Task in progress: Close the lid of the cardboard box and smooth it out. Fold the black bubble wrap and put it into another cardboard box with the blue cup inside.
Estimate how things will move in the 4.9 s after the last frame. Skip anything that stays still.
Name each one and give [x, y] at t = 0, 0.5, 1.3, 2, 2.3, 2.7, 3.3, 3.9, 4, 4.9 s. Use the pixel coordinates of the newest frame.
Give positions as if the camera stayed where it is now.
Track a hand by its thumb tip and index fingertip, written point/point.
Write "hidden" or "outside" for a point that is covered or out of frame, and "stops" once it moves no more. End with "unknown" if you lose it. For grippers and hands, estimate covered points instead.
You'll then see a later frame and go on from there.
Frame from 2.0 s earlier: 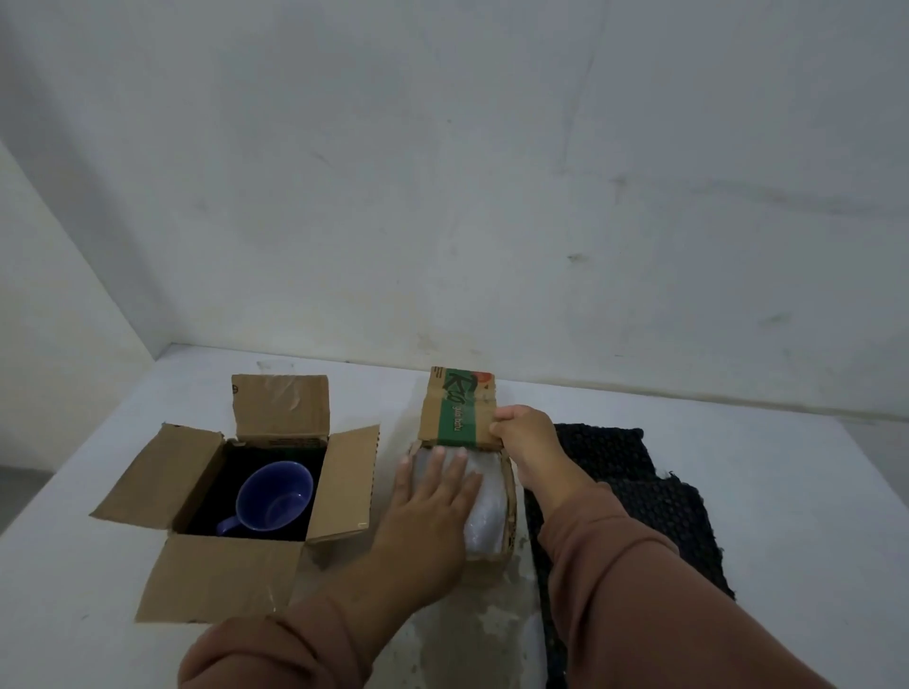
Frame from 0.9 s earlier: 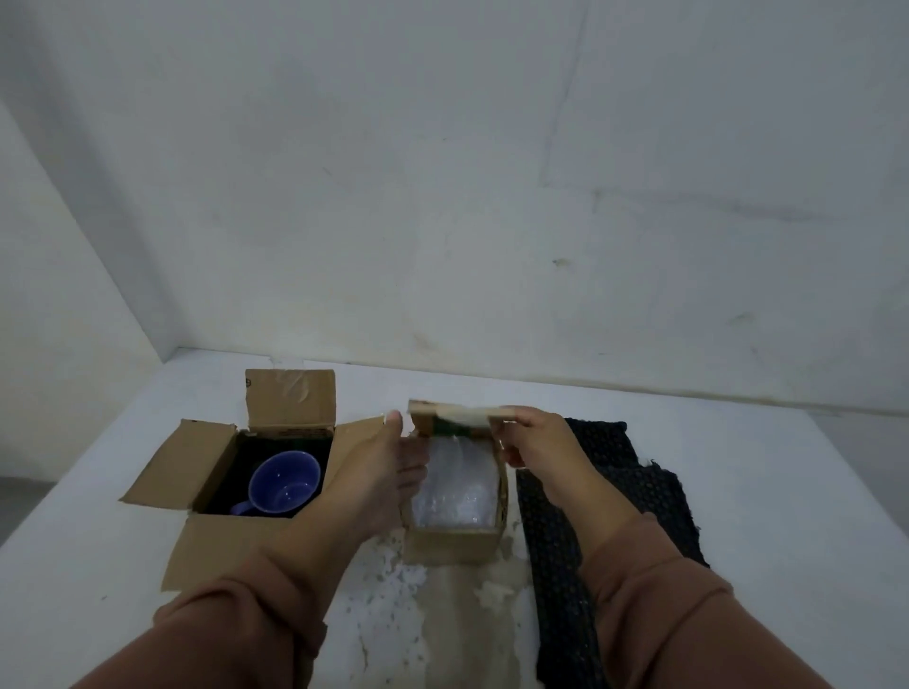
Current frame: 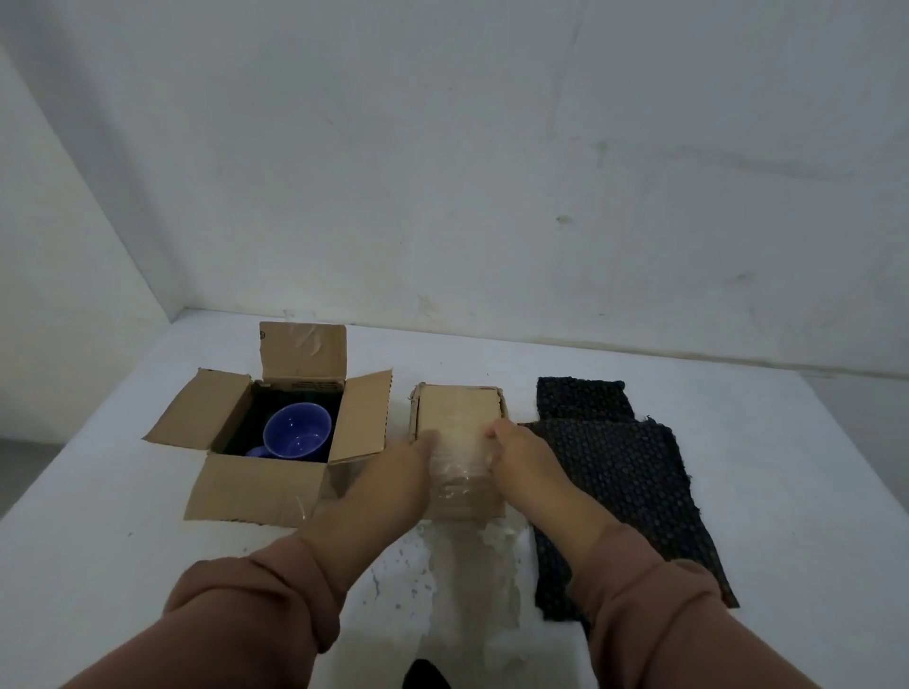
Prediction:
black bubble wrap sheet: [625, 490] [625, 490] [625, 490] [625, 490] [642, 499] [648, 497] [576, 459] [372, 381] [337, 371] [200, 351]
left hand: [416, 468]/[432, 420] [453, 482]/[452, 428] [421, 539]/[438, 474] [493, 498]/[501, 448] [556, 525]/[573, 517] [574, 483]/[571, 498] [556, 398]/[575, 382] [316, 346]/[299, 303] [282, 367]/[287, 324] [192, 320]/[217, 318]
right hand: [495, 445]/[487, 426] [463, 523]/[478, 473] [478, 469]/[477, 456] [578, 504]/[574, 493] [546, 545]/[570, 519] [562, 527]/[576, 526] [634, 460]/[635, 468] [457, 354]/[450, 312] [430, 343]/[422, 306] [280, 358]/[274, 338]

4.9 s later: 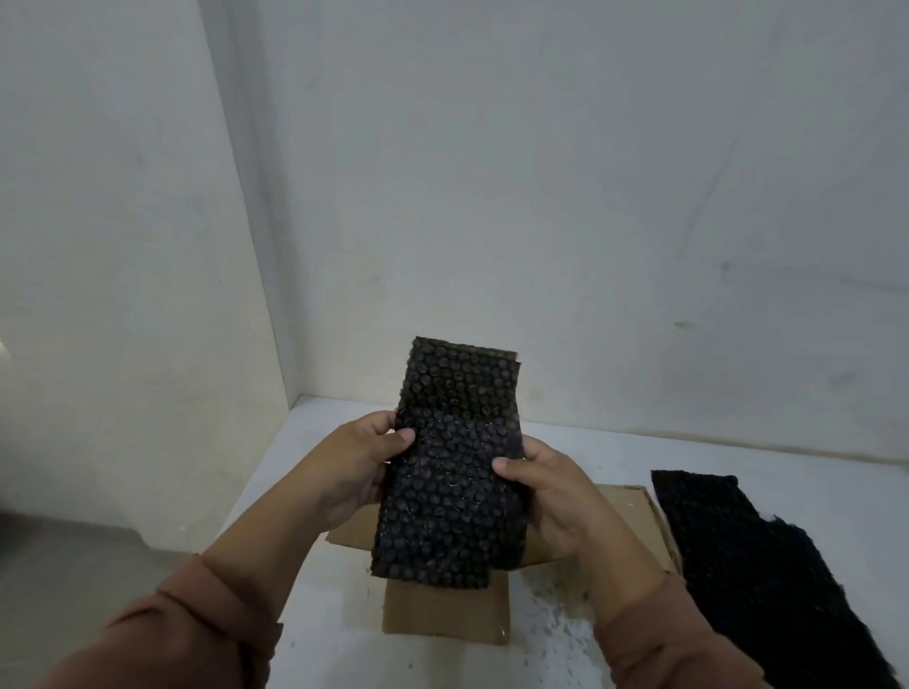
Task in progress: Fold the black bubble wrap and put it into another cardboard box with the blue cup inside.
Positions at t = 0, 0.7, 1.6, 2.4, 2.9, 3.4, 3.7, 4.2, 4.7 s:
black bubble wrap sheet: [452, 465] [453, 480] [462, 502] [468, 537] [475, 553] [473, 556] [467, 557] [454, 558] [474, 561]
left hand: [415, 429]/[432, 426] [427, 472]/[436, 455] [450, 500]/[445, 495] [462, 537]/[459, 524] [467, 550]/[459, 544] [460, 550]/[465, 541] [447, 540]/[457, 542] [442, 540]/[443, 528] [444, 537]/[441, 537]
right hand: [487, 466]/[476, 445] [486, 476]/[491, 438] [475, 505]/[474, 496] [480, 523]/[461, 512] [474, 543]/[465, 536] [484, 554]/[473, 547] [482, 543]/[464, 538] [470, 542]/[462, 535] [494, 543]/[482, 541]

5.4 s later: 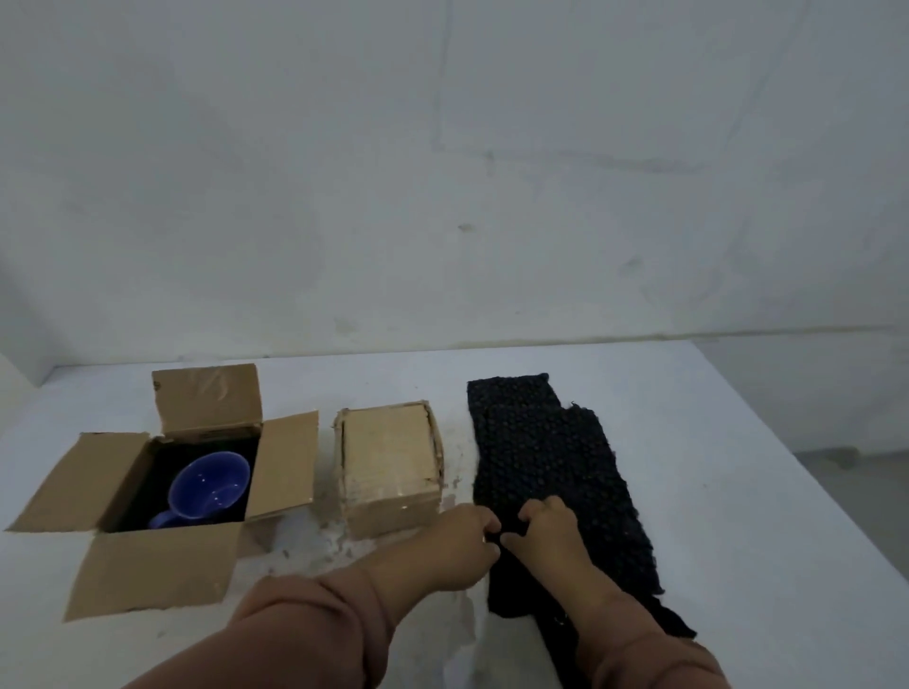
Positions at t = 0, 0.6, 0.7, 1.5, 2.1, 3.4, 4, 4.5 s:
black bubble wrap sheet: [560, 490] [568, 484] [567, 485] [344, 429] [155, 381] [165, 390] [162, 455] [187, 442]
left hand: [500, 539]/[500, 517] [530, 490]/[518, 497] [535, 488]/[525, 493] [281, 394]/[260, 321] [107, 360]/[113, 368] [114, 403]/[136, 385] [121, 466]/[114, 444] [166, 440]/[157, 423]
right hand: [504, 530]/[520, 513] [532, 518]/[525, 524] [536, 514]/[530, 520] [391, 388]/[383, 344] [159, 340]/[206, 286] [149, 392]/[181, 350] [134, 424]/[149, 434] [180, 451]/[181, 428]

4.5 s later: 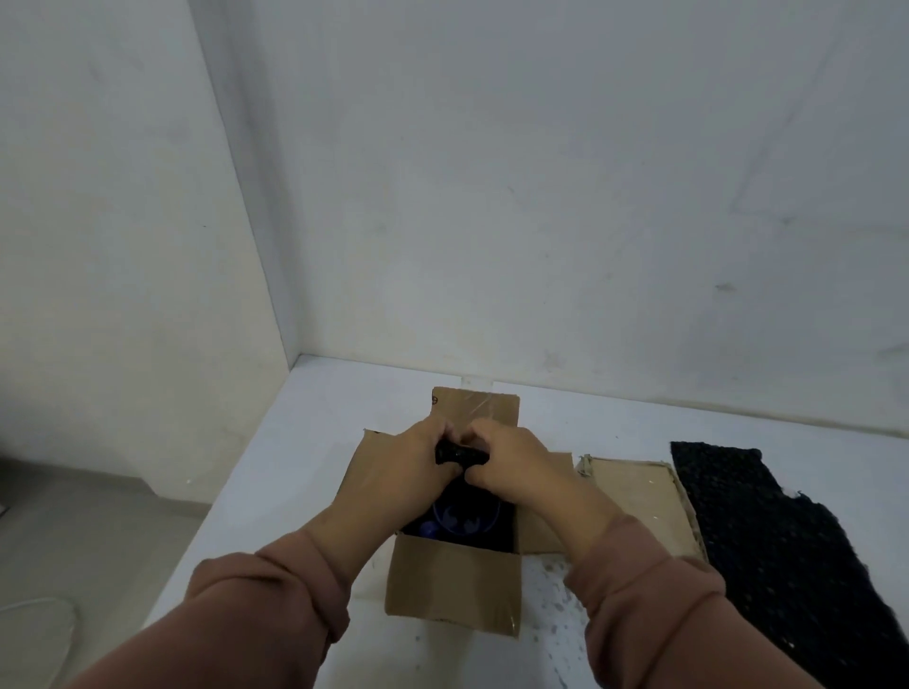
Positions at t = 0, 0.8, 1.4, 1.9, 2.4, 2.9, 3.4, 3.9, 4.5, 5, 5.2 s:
black bubble wrap sheet: [460, 460] [465, 475] [458, 465] [460, 467] [471, 471] [483, 471] [488, 467] hidden hidden hidden hidden
left hand: [459, 458]/[456, 441] [445, 500]/[458, 480] [446, 500]/[459, 480] [447, 500]/[460, 479] [462, 514]/[460, 480] [471, 511]/[494, 456] [473, 512]/[494, 467] [562, 472]/[582, 465] [753, 612]/[753, 607] [799, 569]/[791, 568] [829, 523]/[836, 523]
right hand: [468, 471]/[461, 447] [491, 465]/[486, 457] [482, 471]/[481, 467] [489, 473]/[494, 494] [500, 493]/[496, 484] [499, 506]/[507, 487] [500, 506]/[500, 494] [670, 479]/[645, 473] [774, 626]/[769, 614] [809, 603]/[793, 600] [864, 581]/[855, 583]

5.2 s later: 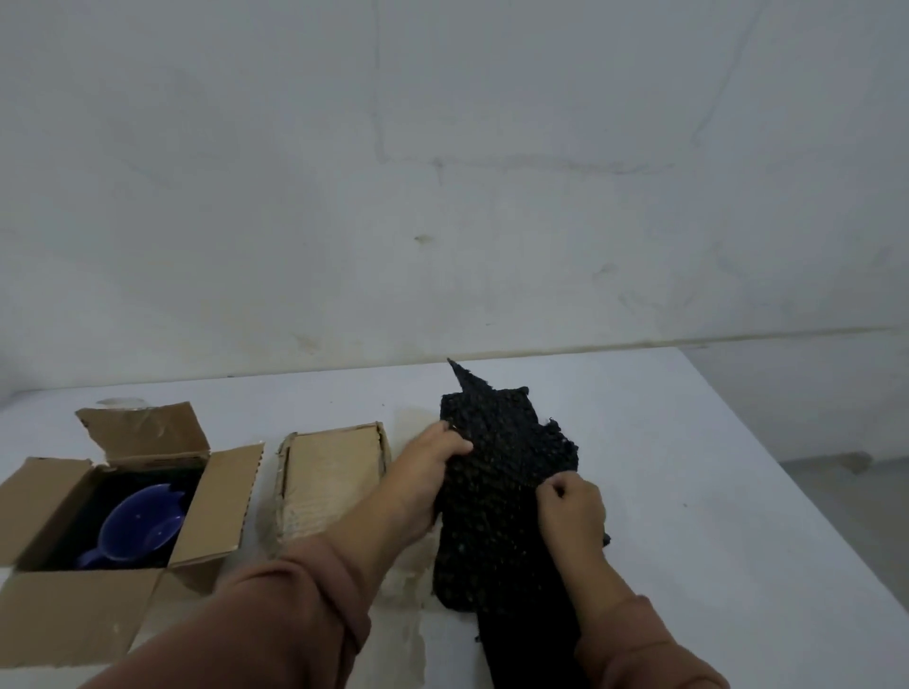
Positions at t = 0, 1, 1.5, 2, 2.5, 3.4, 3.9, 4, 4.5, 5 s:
black bubble wrap sheet: [504, 490] [90, 456] [67, 452] [88, 475] [77, 444] [94, 516] [130, 514] stops
left hand: [471, 446]/[476, 444] [51, 429]/[80, 382] outside outside/[29, 451] outside [24, 539]/[14, 524] [70, 524]/[96, 486] [67, 522]/[94, 496] [61, 535]/[75, 527] [63, 549]/[95, 537]
right hand: [546, 487]/[540, 491] [72, 371]/[33, 366] [65, 457]/[40, 438] [70, 439]/[97, 407] [93, 424]/[59, 415] [99, 467]/[93, 457] [91, 485]/[83, 477] [94, 496]/[76, 489] [103, 504]/[99, 503] [108, 502]/[112, 504]

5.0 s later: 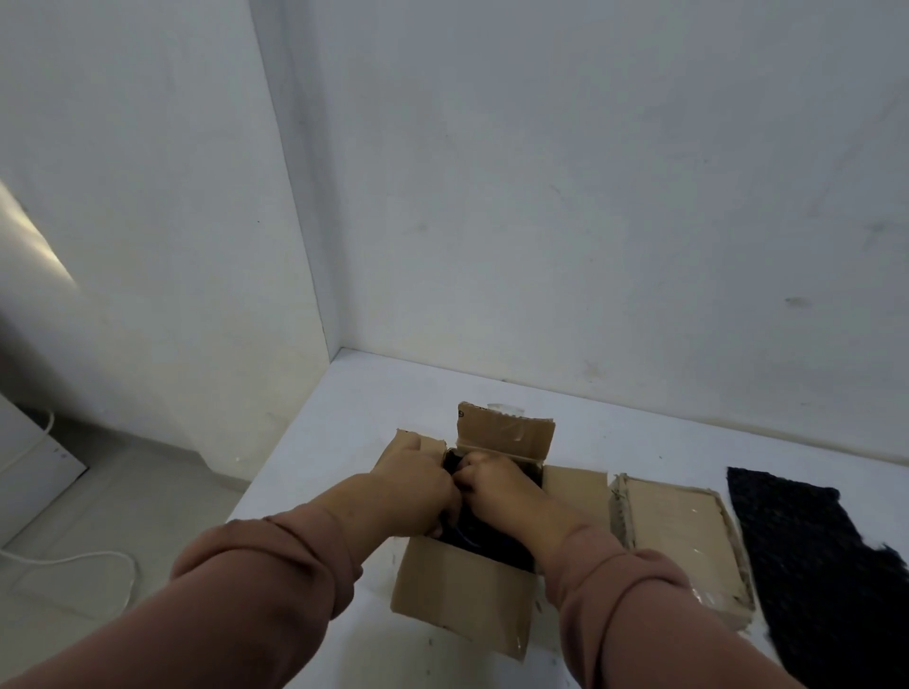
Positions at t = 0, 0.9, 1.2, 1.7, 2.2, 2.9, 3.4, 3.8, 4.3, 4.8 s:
black bubble wrap sheet: [460, 497] [460, 487] [456, 492] [465, 490] [458, 485] [478, 482] [475, 483] hidden hidden hidden
left hand: [438, 520]/[451, 515] [434, 496]/[438, 497] [444, 515]/[436, 493] [451, 517]/[448, 487] [450, 524]/[447, 481] [451, 483]/[456, 475] [452, 479]/[458, 465] [457, 497]/[468, 472] [509, 506]/[509, 482] [831, 639]/[857, 621]
right hand: [458, 485]/[449, 484] [486, 466]/[449, 459] [469, 500]/[462, 502] [480, 502]/[465, 488] [525, 521]/[516, 487] [514, 521]/[513, 483] [511, 520]/[512, 481] [502, 518]/[508, 469] [516, 498]/[515, 479] [841, 648]/[823, 628]

